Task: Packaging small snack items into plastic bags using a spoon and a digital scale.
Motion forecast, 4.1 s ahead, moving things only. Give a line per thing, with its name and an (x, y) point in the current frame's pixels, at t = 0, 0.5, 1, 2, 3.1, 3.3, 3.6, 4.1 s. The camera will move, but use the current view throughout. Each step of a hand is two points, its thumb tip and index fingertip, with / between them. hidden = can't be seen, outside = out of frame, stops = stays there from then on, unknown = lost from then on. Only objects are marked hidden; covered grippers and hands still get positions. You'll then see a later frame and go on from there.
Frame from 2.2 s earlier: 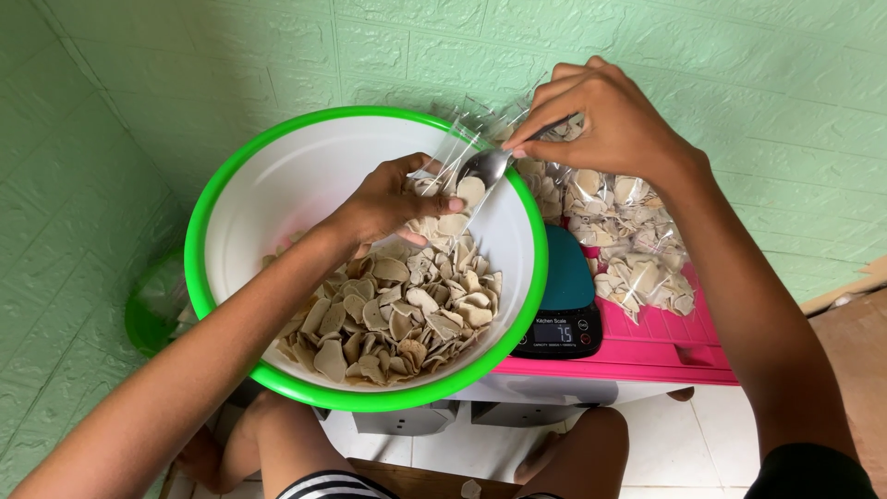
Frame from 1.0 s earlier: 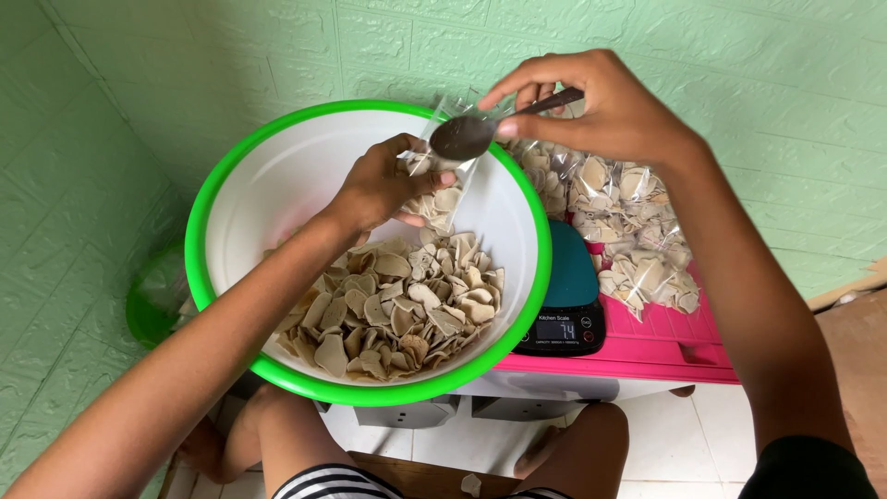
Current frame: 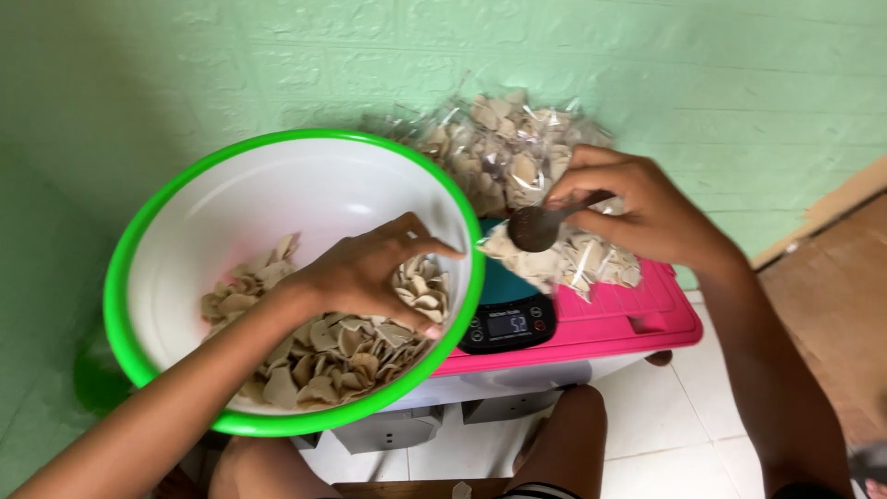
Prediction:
metal spoon: (560, 215) (586, 209) (544, 239) (537, 240) (493, 121) (499, 105) (458, 72) (144, 334)
clear plastic snack bag: (529, 249) (579, 249) (508, 268) (504, 270) (521, 147) (510, 147) hidden hidden
left hand: (431, 340)/(453, 261) (415, 310)/(411, 277) (407, 263)/(385, 243) (291, 197)/(236, 170) (179, 108)/(163, 50) (114, 89)/(111, 33) (118, 92)/(138, 121) (17, 400)/(48, 370)
right hand: (562, 217)/(550, 210) (586, 219)/(585, 224) (552, 243)/(541, 249) (530, 252)/(529, 268) (522, 121)/(509, 113) (527, 109)/(515, 91) (448, 79)/(446, 74) (141, 294)/(28, 300)

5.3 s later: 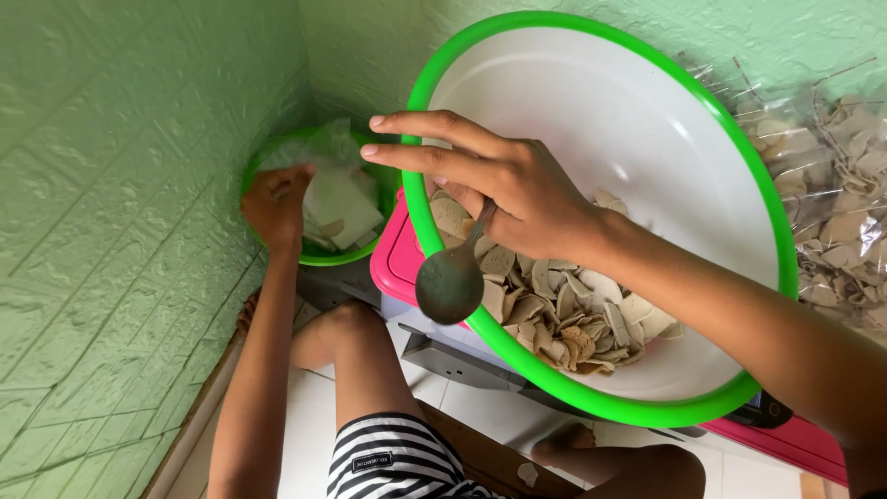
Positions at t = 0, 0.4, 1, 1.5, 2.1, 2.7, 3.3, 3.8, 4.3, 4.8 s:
metal spoon: (468, 247) (542, 229) outside outside outside outside outside outside (649, 184) (591, 232)
clear plastic snack bag: (327, 159) outside outside (853, 116) (821, 65) (817, 84) outside outside outside outside
left hand: (308, 166)/(301, 170) (354, 19)/(349, 5) outside outside (861, 68)/(846, 30) (760, 109)/(734, 148) outside outside outside outside
right hand: (469, 169)/(377, 159) (567, 147)/(467, 125) (842, 135)/(837, 42) (784, 171)/(788, 132) (838, 184)/(836, 106) (852, 200)/(851, 53) (859, 197)/(869, 32) (789, 154)/(763, 80) (686, 202)/(646, 184) (631, 237)/(590, 234)

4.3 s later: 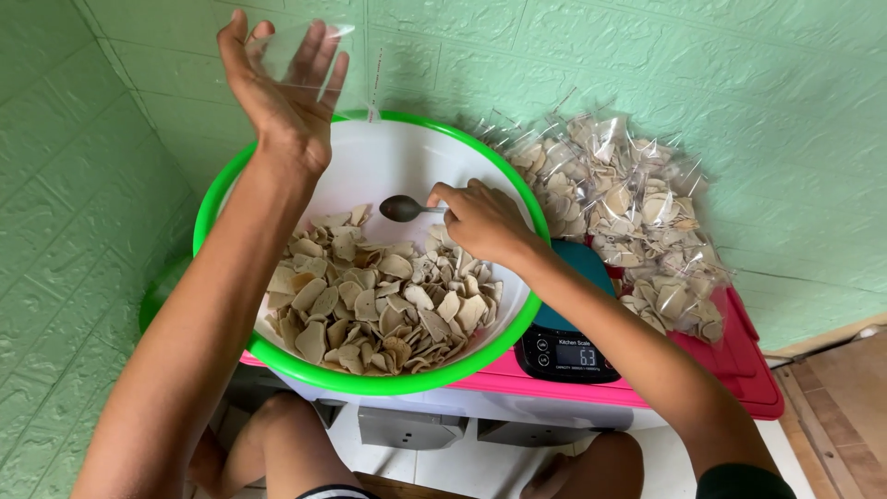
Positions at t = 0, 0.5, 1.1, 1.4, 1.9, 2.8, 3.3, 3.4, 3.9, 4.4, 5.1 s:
metal spoon: (427, 209) (400, 257) (429, 213) (390, 249) (390, 248) (468, 112) (460, 35) (418, 40) (453, 35) (442, 63) (450, 53)
clear plastic snack bag: (322, 67) (333, 77) (338, 83) (351, 87) (350, 88) (390, 106) (363, 76) (368, 77) (370, 81) (378, 69) (415, 78)
left hand: (238, 24)/(266, 34) (246, 32)/(289, 37) (251, 49)/(294, 56) (271, 49)/(310, 62) (273, 52)/(310, 61) (323, 55)/(356, 72) (298, 65)/(325, 77) (306, 67)/(337, 67) (335, 48)/(343, 41) (371, 66)/(376, 67) (421, 97)/(402, 72)
right hand: (455, 215)/(429, 210) (429, 252)/(403, 259) (457, 221)/(427, 213) (434, 248)/(392, 246) (416, 247)/(383, 251) (518, 108)/(473, 111) (465, 87)/(462, 59) (423, 117)/(429, 68) (439, 55)/(432, 65) (424, 87)/(417, 85) (437, 80)/(432, 84)

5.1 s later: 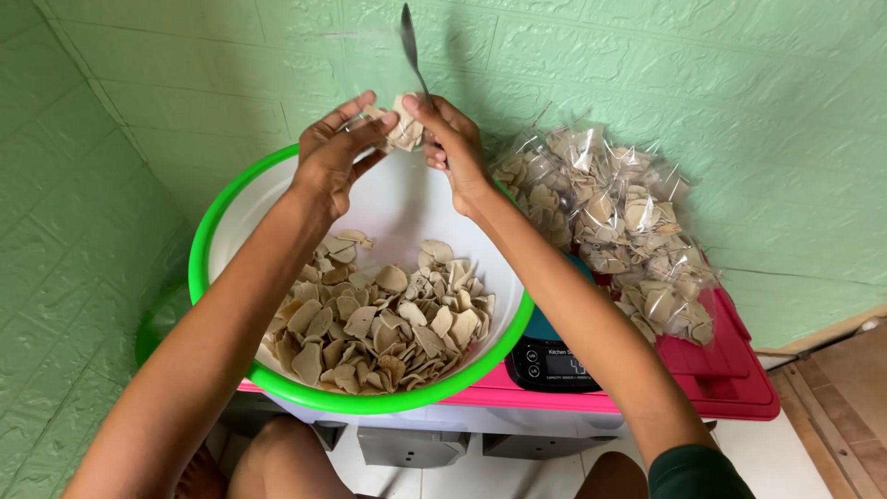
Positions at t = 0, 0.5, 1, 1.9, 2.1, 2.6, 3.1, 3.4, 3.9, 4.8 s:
metal spoon: (420, 79) (416, 82) (398, 214) (373, 220) (389, 216) (424, 185) (422, 179) (401, 167) (444, 114) (410, 255)
clear plastic snack bag: (388, 104) (382, 96) (305, 77) (326, 103) (319, 119) (313, 132) (340, 164) (358, 183) (330, 133) (341, 126)
left hand: (395, 121)/(376, 98) (395, 125)/(388, 101) (300, 76)/(307, 61) (278, 84)/(306, 84) (276, 92)/(306, 102) (271, 98)/(307, 119) (321, 122)/(345, 149) (343, 154)/(346, 169) (300, 109)/(319, 121) (316, 100)/(337, 106)
right hand: (409, 105)/(405, 108) (410, 103)/(431, 133) (414, 207)/(405, 212) (402, 200)/(398, 228) (409, 191)/(415, 219) (440, 154)/(466, 171) (447, 146)/(475, 169) (428, 148)/(424, 171) (483, 116)/(461, 123) (431, 228)/(411, 257)

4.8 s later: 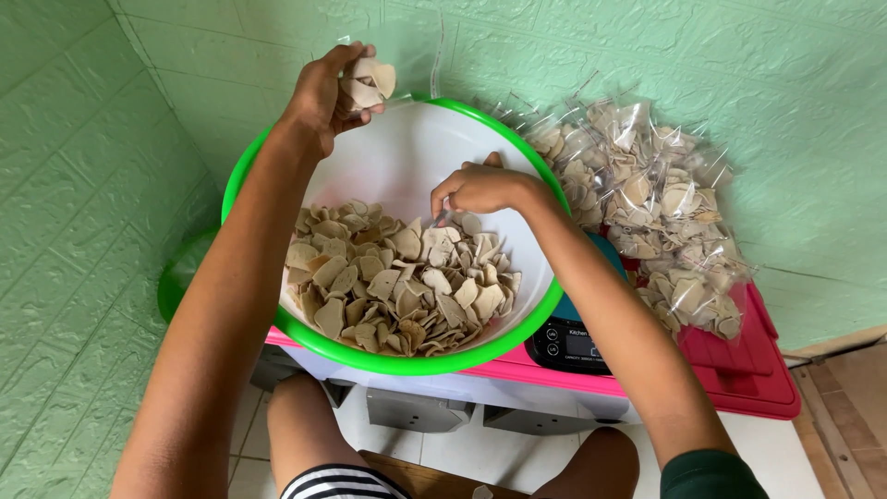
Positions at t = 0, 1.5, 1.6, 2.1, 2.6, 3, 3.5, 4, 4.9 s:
metal spoon: (438, 222) (487, 125) (488, 121) (441, 87) (464, 154) (427, 222) (430, 207) (475, 144) (479, 74)
clear plastic snack bag: (378, 79) (377, 124) (379, 125) (395, 106) (392, 75) (403, 84) (396, 96) (387, 136) (385, 121)
left hand: (355, 48)/(375, 56) (359, 91)/(372, 102) (361, 95)/(374, 105) (366, 91)/(386, 108) (362, 77)/(379, 68) (374, 87)/(390, 68) (364, 100)/(386, 79) (369, 124)/(382, 131) (357, 91)/(383, 107)
right hand: (461, 195)/(438, 224) (529, 94)/(533, 130) (531, 92)/(534, 128) (492, 89)/(458, 82) (485, 142)/(471, 152) (461, 194)/(434, 219) (459, 184)/(438, 201) (491, 116)/(478, 135) (523, 80)/(490, 73)

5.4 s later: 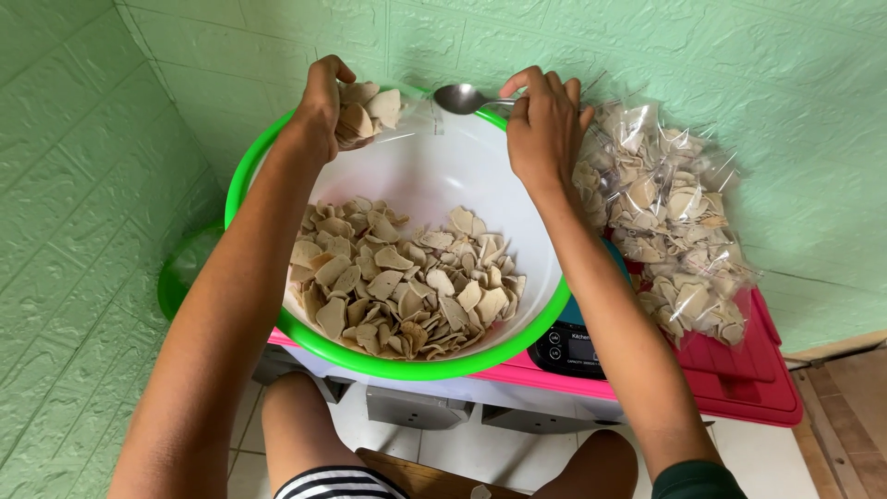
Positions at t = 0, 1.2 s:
metal spoon: (489, 100) (411, 199)
right hand: (535, 110)/(506, 102) (448, 185)/(422, 196)

